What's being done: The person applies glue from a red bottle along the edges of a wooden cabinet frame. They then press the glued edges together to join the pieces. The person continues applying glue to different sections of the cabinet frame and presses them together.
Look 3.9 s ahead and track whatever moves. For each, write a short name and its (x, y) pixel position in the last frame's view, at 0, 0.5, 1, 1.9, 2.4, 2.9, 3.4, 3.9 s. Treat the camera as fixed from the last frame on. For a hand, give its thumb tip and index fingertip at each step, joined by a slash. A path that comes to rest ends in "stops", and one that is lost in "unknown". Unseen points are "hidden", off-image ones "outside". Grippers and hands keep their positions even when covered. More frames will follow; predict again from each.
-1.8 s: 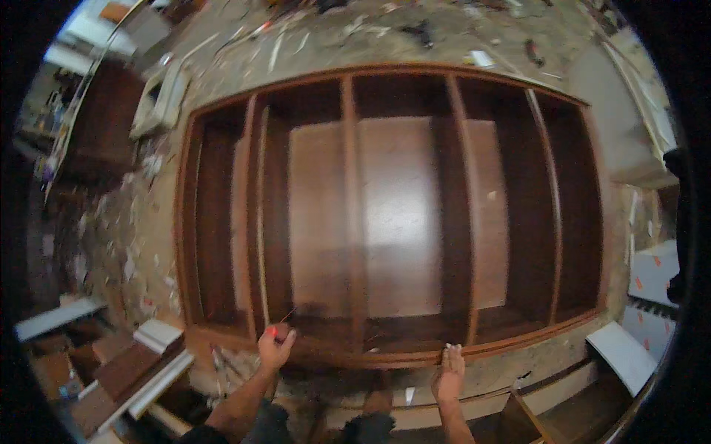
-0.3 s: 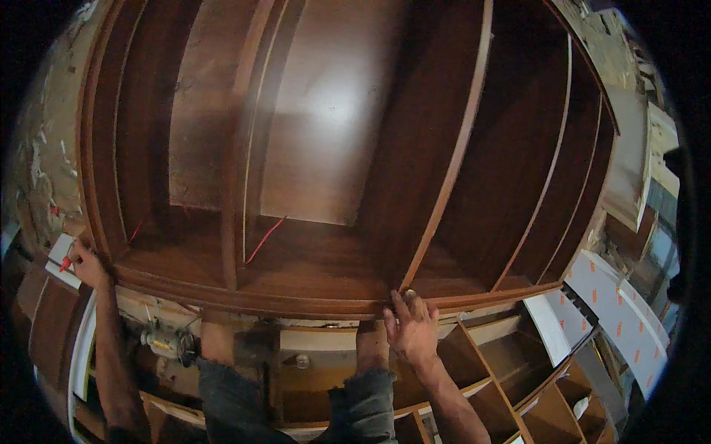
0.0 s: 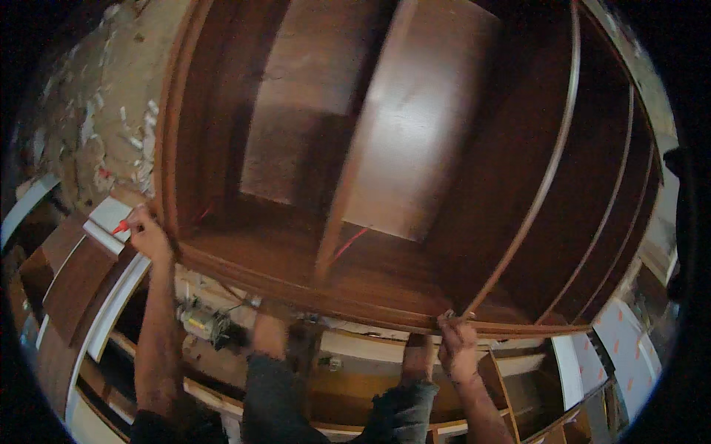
glue bottle with red nozzle: (130, 222) (129, 221) (138, 228) (145, 233) (156, 299) (178, 328) (172, 327) (132, 260)
small dirty rag wad: (450, 316) (502, 240) (539, 159) hidden hidden (209, 259) (212, 232) (204, 242)
left hand: (137, 209)/(140, 209) (142, 204)/(146, 210) (147, 211)/(149, 210) (138, 225)/(148, 222) (149, 293)/(157, 288) (174, 322)/(177, 318) (167, 322)/(170, 316) (130, 250)/(137, 242)
right hand: (442, 337)/(442, 315) (512, 273)/(508, 247) (555, 178)/(546, 163) (339, 302)/(339, 299) (305, 310)/(295, 299) (226, 270)/(209, 256) (216, 233)/(222, 232) (203, 238)/(213, 233)

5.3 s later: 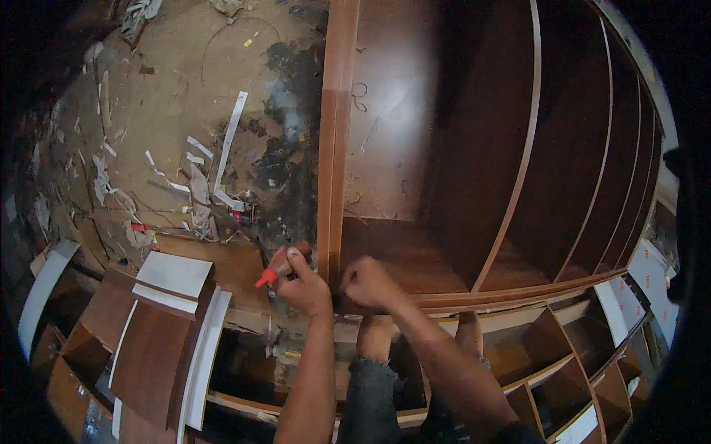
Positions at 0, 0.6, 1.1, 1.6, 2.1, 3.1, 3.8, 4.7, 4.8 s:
glue bottle with red nozzle: (284, 264) (289, 253) (295, 257) (294, 253) (291, 249) hidden hidden hidden hidden
left hand: (294, 249)/(287, 249) (298, 242)/(291, 242) (302, 245)/(301, 246) stops
right hand: (349, 275)/(353, 273) (351, 268)/(356, 264) (353, 273)/(358, 272) (349, 273)/(353, 269) (349, 311)/(348, 304) (520, 293)/(487, 183) unknown

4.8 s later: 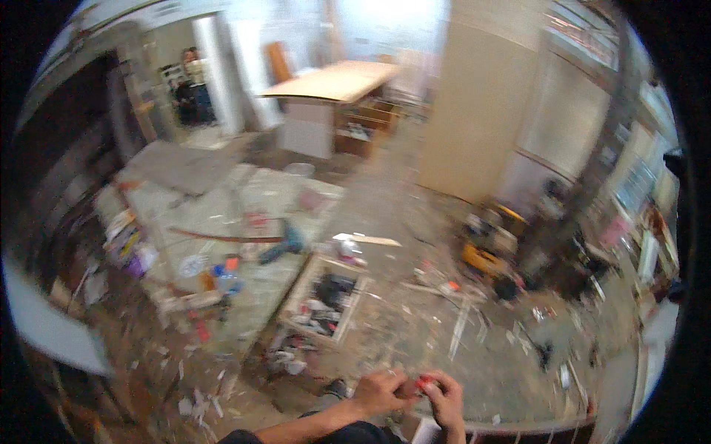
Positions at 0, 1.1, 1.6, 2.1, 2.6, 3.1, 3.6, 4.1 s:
glue bottle with red nozzle: (413, 386) (385, 305) (395, 300) (398, 307) (406, 304) (423, 303) (468, 301) (577, 283)
small dirty rag wad: hidden (400, 290) (416, 295) (417, 300) (425, 298) (448, 301) hidden hidden
left hand: (415, 398)/(403, 382) (389, 308)/(387, 308) (407, 302)/(387, 298) (407, 319)/(400, 302) (414, 317)/(408, 302) (430, 310)/(418, 298) (470, 298)/(473, 302) (439, 343)/(439, 344)
right hand: (423, 385)/(421, 378) (401, 294)/(390, 294) (402, 302)/(399, 291) (397, 308)/(403, 297) (406, 305)/(413, 296) (431, 306)/(432, 293) (474, 310)/(477, 303) (580, 280)/(576, 280)

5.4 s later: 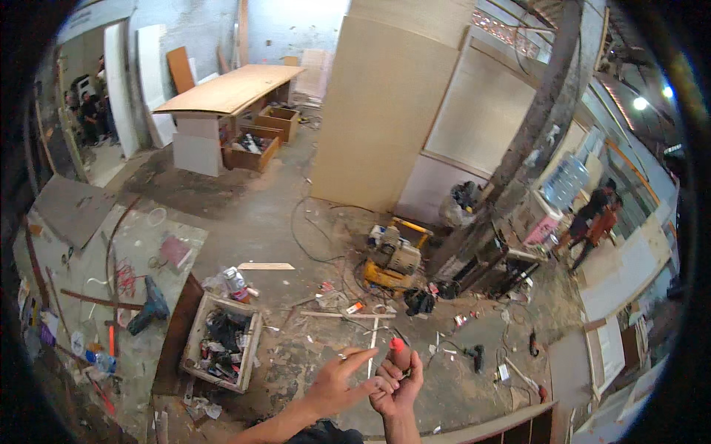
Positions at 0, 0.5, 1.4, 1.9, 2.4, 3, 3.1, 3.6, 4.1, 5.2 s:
glue bottle with red nozzle: (400, 354) (360, 341) (157, 401) (226, 356) (435, 428) outside outside outside outside outside
left hand: (377, 383)/(371, 354) (365, 355)/(352, 338) (166, 399)/(154, 396) (233, 374)/(231, 357) (357, 387)/(362, 377) (456, 382)/(455, 380) (466, 390)/(468, 390) outside outside outside
right hand: (418, 352)/(397, 352) (383, 352)/(367, 350) (165, 380)/(163, 370) (249, 370)/(239, 361) (443, 435)/(440, 426) outside outside outside outside outside

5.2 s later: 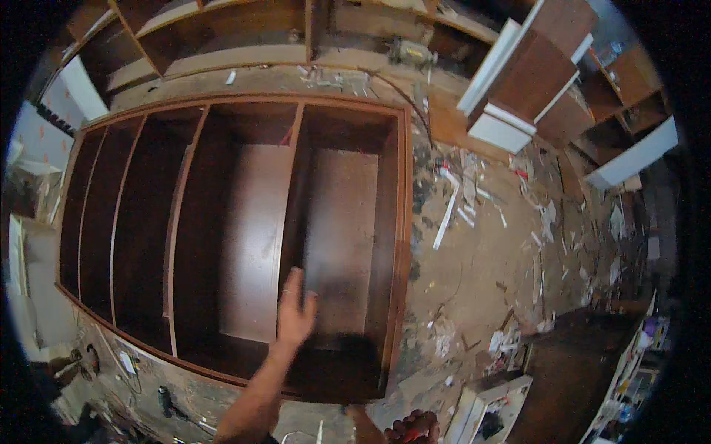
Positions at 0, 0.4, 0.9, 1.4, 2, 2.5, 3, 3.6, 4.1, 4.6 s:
glue bottle with red nozzle: (412, 431) (504, 360) hidden hidden hidden hidden (591, 422) (593, 421) (601, 431) (601, 431)
left hand: (316, 300)/(301, 278) (390, 359)/(366, 350) (392, 379)/(370, 371) outside/(361, 433) outside outside outside outside outside outside
right hand: (435, 416)/(416, 422) (526, 345)/(520, 355) (547, 301)/(539, 317) (510, 359)/(492, 380) unknown

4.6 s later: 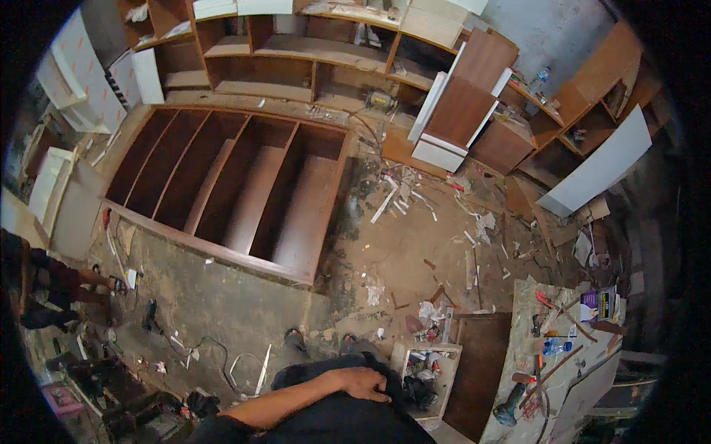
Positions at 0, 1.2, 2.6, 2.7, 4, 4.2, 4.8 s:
left hand: (388, 401)/(378, 392) (391, 385)/(388, 384) (300, 419)/(299, 403) (290, 426)/(290, 414) (254, 435)/(254, 421) (229, 423)/(223, 407) (354, 395)/(364, 394)
right hand: (404, 439)/(404, 435) (378, 344)/(379, 348) (429, 383)/(435, 391) (416, 381)/(420, 383) (330, 400)/(328, 394) (405, 329)/(399, 324) (472, 409)/(468, 406)

